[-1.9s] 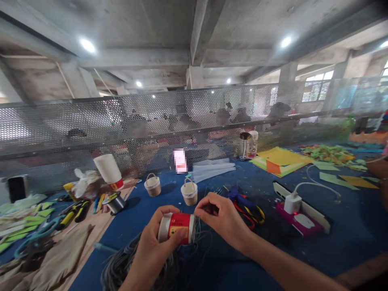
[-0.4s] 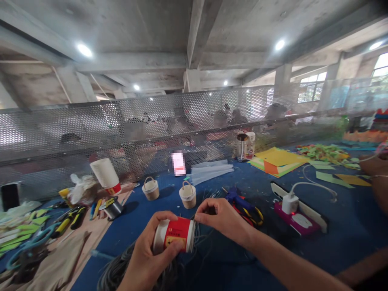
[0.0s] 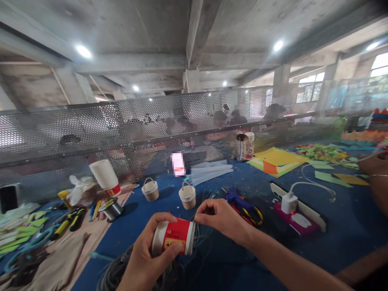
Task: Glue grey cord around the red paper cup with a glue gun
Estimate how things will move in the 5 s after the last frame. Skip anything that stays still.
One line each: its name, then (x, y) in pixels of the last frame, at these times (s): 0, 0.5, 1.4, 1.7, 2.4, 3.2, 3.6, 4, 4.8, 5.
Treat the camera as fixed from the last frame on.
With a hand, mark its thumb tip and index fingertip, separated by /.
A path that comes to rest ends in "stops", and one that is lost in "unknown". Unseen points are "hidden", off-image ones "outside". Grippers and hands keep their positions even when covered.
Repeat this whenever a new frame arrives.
red and white paper cup: (175, 237) (174, 238) (171, 227) (174, 227) (175, 230) (171, 225) (169, 223) (164, 221) stops
blue glue gun: (237, 200) (237, 200) (237, 200) (237, 200) (237, 200) (234, 195) (233, 177) (210, 219) stops
grey cord: (197, 245) (197, 245) (187, 249) (188, 250) (189, 252) (186, 242) stops
left hand: (184, 237)/(172, 224) (183, 239)/(172, 225) (171, 219)/(167, 208) (175, 225)/(171, 206) (180, 223)/(172, 208) (179, 220)/(170, 208) (177, 220)/(167, 208) (171, 217)/(161, 208) stops
right hand: (195, 219)/(195, 219) (194, 220)/(195, 222) (190, 221)/(190, 219) (192, 221)/(193, 219) (195, 216)/(189, 215) (237, 199)/(240, 196) (227, 186)/(224, 185) (208, 237)/(211, 232) stops

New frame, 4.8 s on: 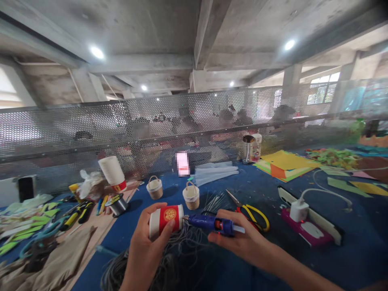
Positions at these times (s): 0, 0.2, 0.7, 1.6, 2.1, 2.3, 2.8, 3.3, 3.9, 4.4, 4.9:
blue glue gun: (212, 224) (213, 224) (213, 224) (214, 222) (214, 220) (215, 220) (216, 218) (217, 215) (218, 213) (224, 198) (219, 205)
left hand: (174, 218)/(164, 206) (174, 218)/(164, 208) (174, 219)/(164, 209) (174, 219)/(165, 210) (174, 221)/(166, 211) (175, 221)/(167, 210) (176, 221)/(169, 211) (177, 225)/(170, 213) (179, 231)/(176, 219) (176, 221)/(167, 210) (176, 217)/(165, 205)
right hand: (214, 240)/(217, 235) (215, 240)/(216, 234) (213, 241)/(214, 233) (214, 238)/(215, 234) (214, 233)/(216, 231) (215, 233)/(218, 232) (216, 232)/(219, 231) (215, 229)/(218, 228) (212, 225)/(219, 227) (219, 208)/(216, 203) (228, 214)/(222, 202)

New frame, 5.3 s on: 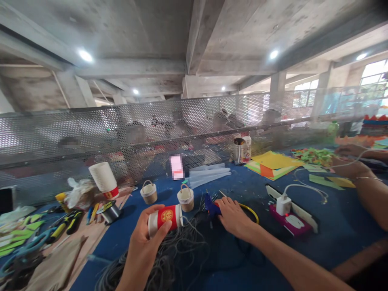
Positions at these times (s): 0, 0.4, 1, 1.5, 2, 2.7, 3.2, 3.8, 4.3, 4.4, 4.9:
red and white paper cup: (166, 219) (166, 220) (167, 220) (167, 222) (173, 228) stops
blue glue gun: (211, 207) (211, 207) (211, 206) (224, 208) stops
grey cord: (182, 243) (182, 243) (182, 243) (184, 241) (188, 248) (190, 249) (191, 249) (193, 245) stops
left hand: (171, 217)/(162, 208) (172, 218)/(163, 208) (173, 218)/(164, 209) (172, 218)/(163, 209) (180, 226)/(171, 213) (181, 227)/(172, 214) (181, 228)/(171, 215) (179, 231)/(170, 216) (178, 231)/(169, 216) (178, 230)/(169, 216) (173, 227)/(166, 212)
right hand: (221, 214)/(215, 204) (221, 216)/(215, 201) (217, 210)/(212, 203) (189, 224)/(188, 224) (192, 216)/(191, 218) (193, 217)/(193, 218) (194, 217)/(194, 219) (194, 217)/(193, 220) stops

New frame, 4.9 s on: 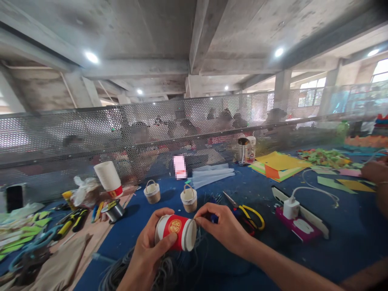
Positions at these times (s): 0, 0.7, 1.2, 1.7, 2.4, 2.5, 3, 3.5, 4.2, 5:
red and white paper cup: (176, 231) (176, 227) (175, 229) (177, 232) (172, 229) (172, 229) (169, 225) (168, 223) stops
blue glue gun: (232, 213) (232, 213) (232, 213) (232, 213) (232, 213) (232, 213) (220, 207) (220, 189) (210, 209) (213, 207)
grey cord: (196, 248) (191, 247) (187, 252) (193, 255) (189, 242) stops
left hand: (176, 229)/(169, 213) (183, 229)/(173, 214) (178, 220)/(172, 208) (182, 228)/(175, 213) (180, 226)/(171, 214) (179, 226)/(171, 214) (177, 226)/(168, 214) (176, 223)/(167, 212) (171, 218)/(163, 209) (172, 222)/(164, 211)
right hand: (198, 219)/(195, 223) (194, 224)/(193, 228) (191, 240)/(191, 241) (198, 224)/(195, 223) (223, 199)/(222, 199) (228, 202)/(228, 201) (227, 208)/(225, 203) (214, 203)/(212, 201) (207, 229)/(220, 225) (207, 227)/(219, 223)

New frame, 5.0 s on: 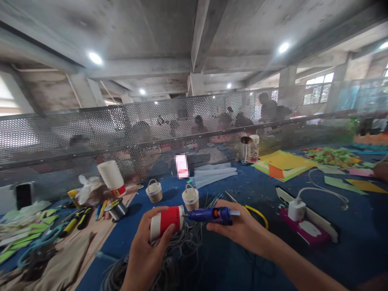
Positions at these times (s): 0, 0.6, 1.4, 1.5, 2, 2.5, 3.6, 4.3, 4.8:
red and white paper cup: (167, 221) (169, 222) (171, 222) (171, 222) (171, 223) (173, 224) (171, 222) (175, 222) (176, 223)
blue glue gun: (212, 215) (214, 213) (217, 211) (217, 211) (218, 210) (221, 203) (217, 217) (220, 222) (219, 222)
left hand: (173, 222)/(166, 211) (175, 224)/(168, 212) (175, 228)/(169, 216) (176, 230)/(170, 217) (176, 234)/(174, 222) (178, 236)/(180, 225) (179, 223)/(167, 213) (181, 221)/(171, 213) (182, 222)/(172, 214)
right hand: (209, 228)/(221, 224) (210, 225)/(221, 221) (211, 222)/(223, 219) (211, 221)/(222, 219) (211, 220)/(223, 218) (211, 210)/(217, 210) (192, 231)/(199, 225) (196, 225)/(203, 218) (198, 223)/(202, 217)

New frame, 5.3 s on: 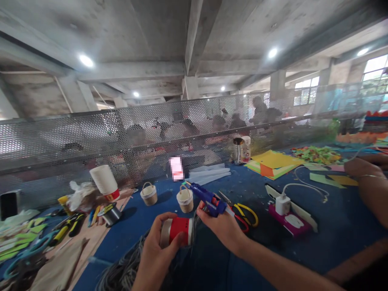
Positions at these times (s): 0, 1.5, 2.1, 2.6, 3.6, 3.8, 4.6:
blue glue gun: (208, 199) (205, 200) (207, 197) (208, 196) (203, 203) (204, 201) (206, 206)
grey cord: (192, 246) (197, 243) (197, 242) (198, 242) (195, 244) (195, 244) (191, 254)
left hand: (185, 228)/(175, 218) (183, 233)/(174, 221) (182, 232)/(172, 222) (182, 233)/(173, 222) (176, 231)/(168, 221) (175, 231)/(167, 221) (175, 222)/(170, 206)
right hand: (199, 208)/(200, 207) (198, 214)/(198, 214) (201, 210)/(200, 210) (201, 209)/(201, 208) (194, 221)/(196, 219) (192, 222)/(196, 219) (195, 215)/(199, 212)

